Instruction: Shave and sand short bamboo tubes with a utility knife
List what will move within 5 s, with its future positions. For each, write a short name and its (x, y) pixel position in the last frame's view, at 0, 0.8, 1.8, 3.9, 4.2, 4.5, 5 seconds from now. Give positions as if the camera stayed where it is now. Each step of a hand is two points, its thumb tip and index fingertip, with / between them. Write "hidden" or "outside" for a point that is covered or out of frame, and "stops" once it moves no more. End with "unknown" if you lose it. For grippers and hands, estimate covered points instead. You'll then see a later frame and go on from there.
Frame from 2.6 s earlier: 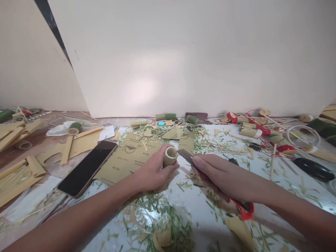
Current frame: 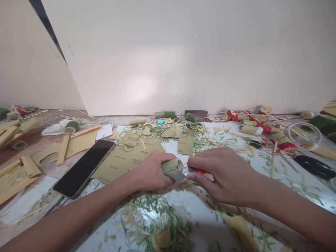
short pale green bamboo tube: (171, 166) (171, 164) (174, 164) (171, 155) (170, 155) stops
red and black utility knife: (202, 172) (201, 169) (203, 162) (203, 143) (199, 158) (198, 164) (198, 165)
left hand: (176, 178)/(174, 176) (172, 177)/(171, 175) (177, 174)/(176, 172) (184, 159)/(178, 154) unknown
right hand: (188, 173)/(201, 176) (187, 172)/(199, 174) (182, 168)/(185, 175) (194, 143)/(197, 145) (192, 159)/(190, 156) (192, 167)/(193, 164) (192, 168)/(194, 165)

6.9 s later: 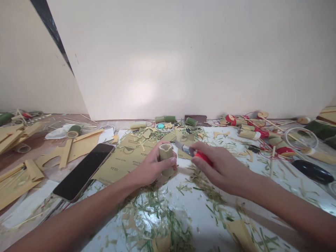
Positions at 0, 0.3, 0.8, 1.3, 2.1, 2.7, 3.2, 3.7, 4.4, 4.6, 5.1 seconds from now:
short pale green bamboo tube: (166, 155) (168, 157) (166, 157) (164, 157) (164, 157) (171, 158) (171, 194) (173, 197) (170, 202) (171, 200) (172, 204)
red and black utility knife: (201, 157) (192, 168) (191, 168) (191, 167) (189, 168) (204, 147) (212, 210) (211, 213) (251, 169) (234, 198) (212, 221)
left hand: (179, 160)/(174, 151) (185, 165)/(176, 155) (186, 162)/(176, 158) (185, 164)/(174, 156) (185, 157)/(173, 158) (183, 159)/(178, 156) (181, 208)/(183, 191) (183, 216)/(183, 201) (181, 218)/(179, 208) (181, 216)/(179, 206) (183, 223)/(182, 212)
right hand: (192, 158)/(190, 158) (184, 169)/(186, 170) (183, 168)/(186, 172) (182, 166)/(182, 168) (179, 166)/(186, 177) (194, 147)/(190, 145) (200, 215)/(214, 214) (199, 220)/(214, 217) (227, 178)/(232, 180) (221, 197)/(235, 205) (196, 228)/(216, 229)

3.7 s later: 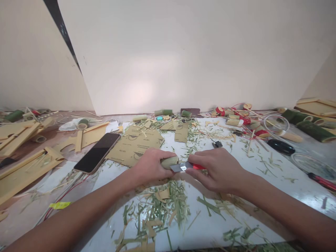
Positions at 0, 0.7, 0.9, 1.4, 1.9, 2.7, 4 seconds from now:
red and black utility knife: (196, 167) (222, 134) (210, 153) (196, 170) (197, 160) (198, 169) (198, 174)
left hand: (177, 173)/(178, 165) (176, 173)/(174, 169) (176, 171)/(175, 167) (177, 175)/(177, 171) (175, 167)/(176, 162) (177, 173)/(181, 163) (179, 179)/(179, 170)
right hand: (187, 170)/(198, 171) (206, 141)/(211, 145) (201, 151)/(212, 159) (185, 173)/(199, 176) (191, 160)/(199, 161) (188, 174)/(204, 176) (186, 179)/(204, 183)

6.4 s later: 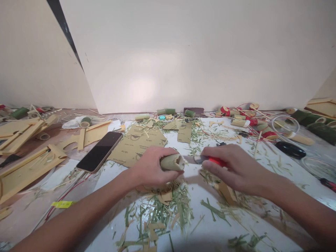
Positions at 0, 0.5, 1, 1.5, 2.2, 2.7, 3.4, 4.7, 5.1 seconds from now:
short pale green bamboo tube: (172, 162) (174, 164) (170, 157) (174, 165) (173, 166) (176, 168) (175, 166) (174, 165) (176, 167)
red and black utility knife: (212, 161) (201, 168) (213, 149) (202, 170) (204, 166) (202, 170) (208, 177) (204, 171) (203, 172)
left hand: (178, 172)/(173, 171) (179, 172)/(176, 173) (175, 164)/(172, 162) (178, 172)/(174, 171) (180, 174)/(175, 172) (177, 178)/(177, 176) (174, 174)/(174, 174) (177, 174)/(172, 172) (178, 176)/(173, 174)
right hand: (201, 161)/(215, 169) (190, 174)/(206, 177) (206, 147)/(215, 155) (188, 175)/(204, 178) (195, 159)/(206, 174) (190, 164)/(201, 179) (195, 157)/(207, 183) (194, 163)/(206, 181) (193, 164)/(204, 180)

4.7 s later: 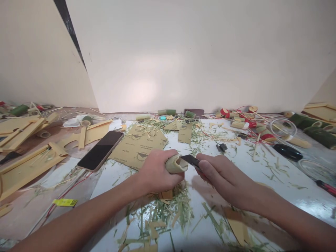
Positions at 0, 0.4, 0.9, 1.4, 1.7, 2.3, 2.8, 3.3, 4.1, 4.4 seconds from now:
short pale green bamboo tube: (176, 165) (178, 166) (178, 167) (178, 176) (179, 176) (178, 171) (178, 171) (178, 172) (177, 161) (177, 158)
red and black utility knife: (206, 170) (205, 171) (205, 171) (203, 181) (206, 184) (206, 173) (206, 173) (205, 175) (207, 171) (211, 178)
left hand: (178, 173)/(174, 171) (180, 175)/(175, 173) (180, 177)/(175, 174) (179, 183)/(175, 180) (178, 182)/(175, 180) (178, 179)/(175, 175) (179, 179)/(174, 175) (178, 180)/(174, 178) (181, 172)/(182, 164) (187, 166)/(182, 153)
right hand: (197, 162)/(207, 180) (195, 164)/(205, 179) (195, 164)/(206, 181) (191, 172)/(198, 187) (191, 172)/(207, 193) (195, 166)/(209, 183) (195, 166)/(209, 185) (192, 169)/(202, 186) (200, 159)/(210, 180) (201, 157)/(208, 180)

